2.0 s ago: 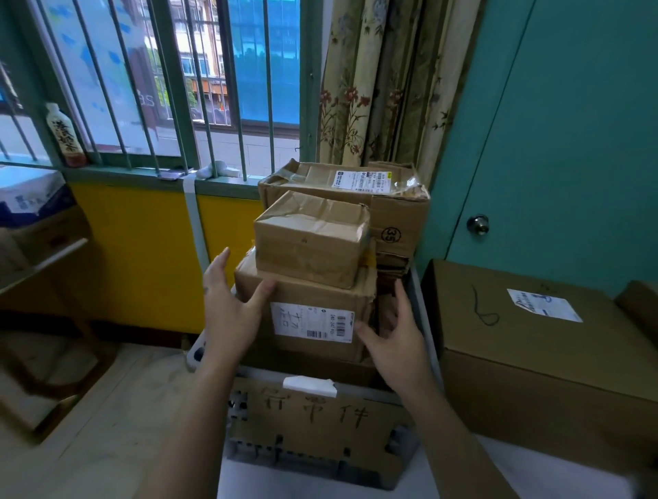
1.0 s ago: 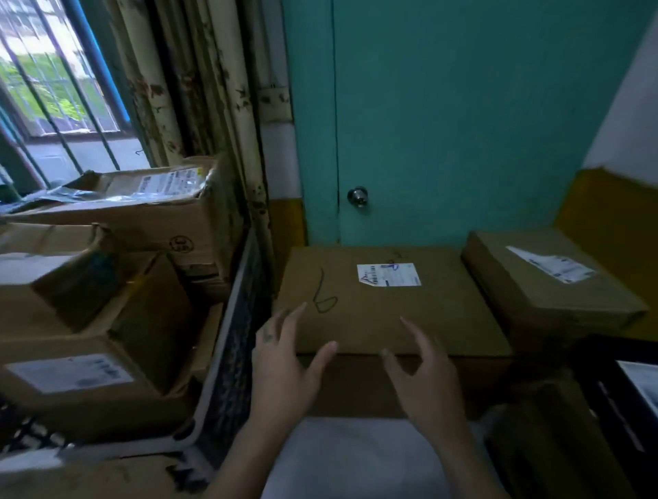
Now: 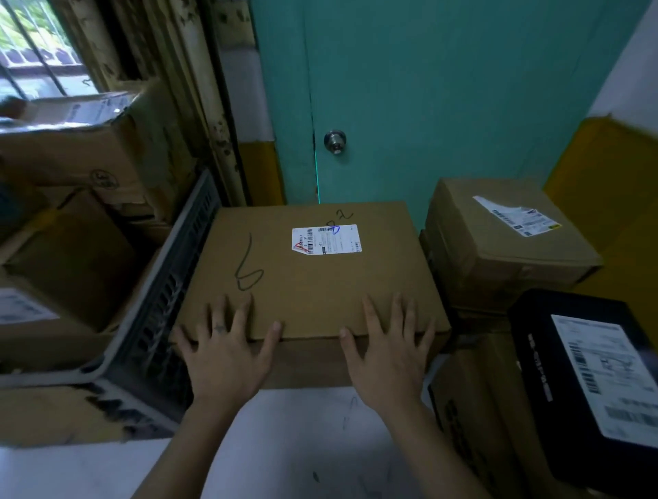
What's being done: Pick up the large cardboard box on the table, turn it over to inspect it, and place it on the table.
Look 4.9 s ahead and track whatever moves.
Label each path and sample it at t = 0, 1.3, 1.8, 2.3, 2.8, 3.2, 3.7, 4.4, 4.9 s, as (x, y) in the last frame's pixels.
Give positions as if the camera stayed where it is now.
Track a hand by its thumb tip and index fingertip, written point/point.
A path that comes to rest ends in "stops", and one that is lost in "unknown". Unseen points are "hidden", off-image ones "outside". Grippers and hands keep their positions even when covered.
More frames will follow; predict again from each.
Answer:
large cardboard box with yellow tape: (311, 290) (302, 305) (303, 337) (314, 346) (320, 347) (309, 371) (307, 411) (312, 429) (312, 426)
left hand: (277, 322)/(249, 301) (252, 323)/(232, 294) (243, 373)/(222, 335) (264, 385)/(242, 352) (264, 385)/(245, 350) (241, 425)/(227, 389) (223, 490)/(208, 438) outside/(107, 482) outside/(107, 481)
right hand: (344, 326)/(366, 301) (349, 312)/(403, 287) (353, 360)/(412, 329) (374, 376)/(436, 339) (378, 378)/(440, 341) (366, 423)/(437, 377) (372, 471)/(439, 407) outside/(456, 432) outside/(451, 433)

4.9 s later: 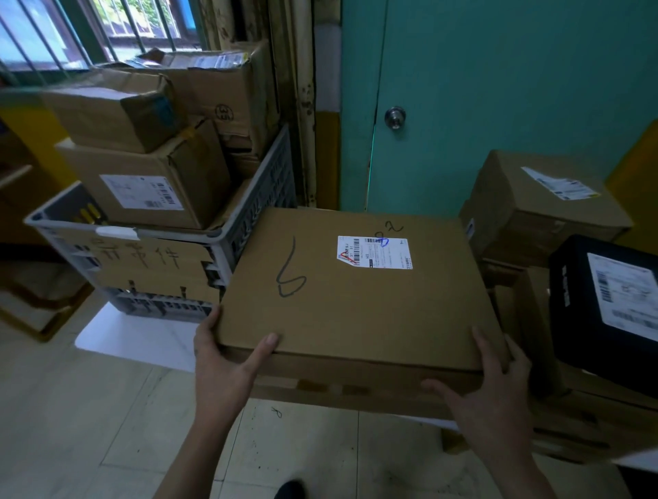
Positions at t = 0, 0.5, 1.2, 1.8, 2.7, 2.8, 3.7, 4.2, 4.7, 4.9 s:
large cardboard box with yellow tape: (360, 309) (356, 310) (364, 313) (364, 287) (364, 286) (364, 285) (364, 280) (365, 271) (362, 276) (361, 276)
left hand: (275, 339)/(221, 305) (275, 355)/(227, 334) (264, 233)/(208, 239) (274, 256)/(211, 232) (280, 268)/(203, 230) (272, 272)/(210, 252) (259, 293)/(212, 285) (249, 269)/(209, 260) (243, 252)/(211, 257) (244, 258)/(214, 260)
right hand: (420, 385)/(471, 326) (416, 380)/(489, 330) (455, 259)/(544, 246) (454, 271)/(538, 225) (454, 270)/(542, 226) (454, 270)/(542, 226) (464, 301)/(514, 290) (481, 294)/(532, 273) (486, 289)/(516, 266) (447, 310)/(504, 273)

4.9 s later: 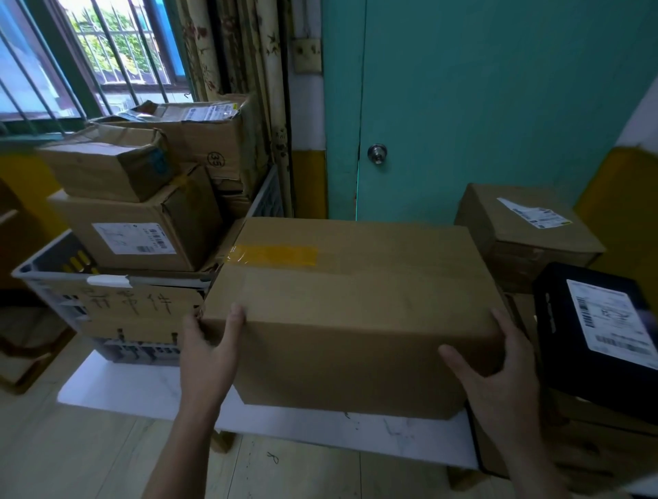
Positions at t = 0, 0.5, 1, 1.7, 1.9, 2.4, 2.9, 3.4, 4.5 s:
large cardboard box with yellow tape: (355, 315) (355, 315) (359, 315) (364, 346) (361, 361) (363, 374) (360, 374) (358, 374) (364, 378)
left hand: (239, 303)/(207, 305) (259, 324)/(215, 306) (277, 349)/(223, 323) (267, 327)/(207, 309) (267, 319)/(199, 307) (261, 303)/(202, 301) (260, 322)/(202, 296) (257, 335)/(206, 299) (278, 331)/(257, 311)
right hand: (441, 345)/(491, 305) (432, 347)/(492, 304) (433, 354)/(527, 321) (451, 335)/(508, 326) (459, 333)/(508, 321) (465, 325)/(500, 312) (458, 321)/(499, 309) (459, 342)/(508, 305) (424, 348)/(453, 323)

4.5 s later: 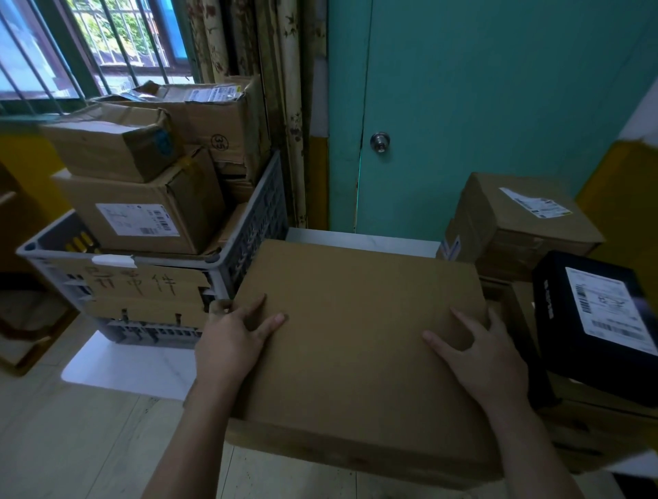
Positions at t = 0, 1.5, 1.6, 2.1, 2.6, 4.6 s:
large cardboard box with yellow tape: (365, 358) (362, 338) (362, 336) (358, 337) (363, 356) (375, 286)
left hand: (282, 312)/(260, 293) (272, 395)/(252, 314) (276, 389)/(248, 315) (272, 364)/(230, 305) (254, 298)/(199, 258) (272, 326)/(229, 274)
right hand: (425, 330)/(453, 308) (422, 417)/(462, 318) (420, 411)/(464, 318) (427, 385)/(489, 320) (456, 324)/(527, 276) (469, 318)/(542, 274)

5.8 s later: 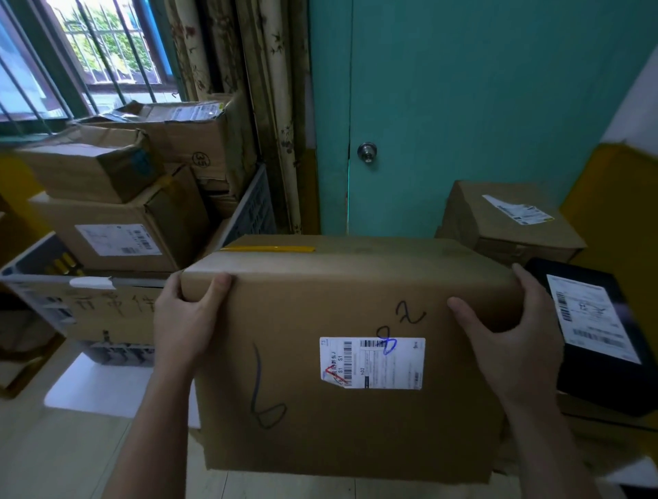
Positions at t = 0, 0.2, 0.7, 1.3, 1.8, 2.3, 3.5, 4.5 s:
large cardboard box with yellow tape: (352, 355) (352, 349) (352, 354) (349, 359) (339, 367) (336, 367) (350, 371) (347, 341)
left hand: (226, 272)/(205, 265) (250, 285)/(209, 266) (170, 279)/(194, 281) (181, 275)/(180, 278) (237, 287)/(192, 261) (260, 322)/(230, 284) (278, 331)/(260, 300) (291, 309)/(255, 290)
right hand: (455, 300)/(514, 264) (451, 282)/(510, 246) (443, 284)/(525, 253) (438, 304)/(529, 268) (419, 280)/(474, 251) (393, 319)/(437, 286) (397, 399)/(426, 345) (402, 368)/(456, 347)

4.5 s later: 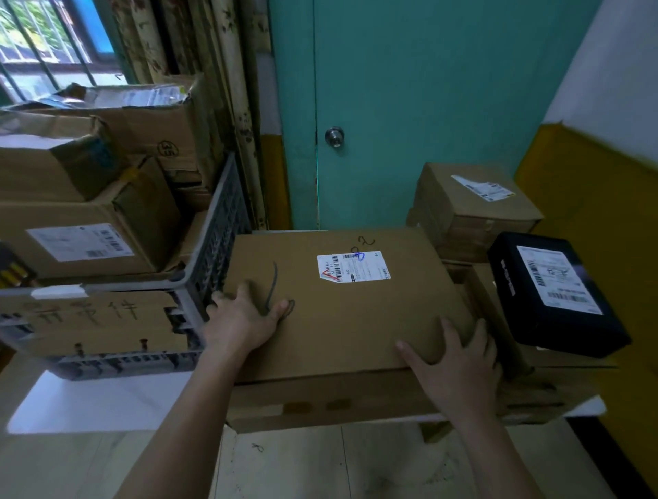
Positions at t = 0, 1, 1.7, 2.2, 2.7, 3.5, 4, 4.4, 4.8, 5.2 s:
large cardboard box with yellow tape: (344, 324) (330, 303) (329, 279) (301, 253) (319, 248) (330, 257) (300, 264) (292, 269) (291, 273) (297, 214)
left hand: (286, 299)/(244, 283) (253, 258)/(227, 228) (308, 222)/(283, 183) (352, 189)/(346, 152) (361, 226)/(356, 187) (287, 211)/(259, 191) (260, 198)/(210, 183) (260, 199)/(219, 197) (256, 204)/(225, 200) (262, 257)/(211, 204)
right hand: (402, 342)/(444, 318) (409, 314)/(444, 298) (427, 318)/(446, 314) unknown

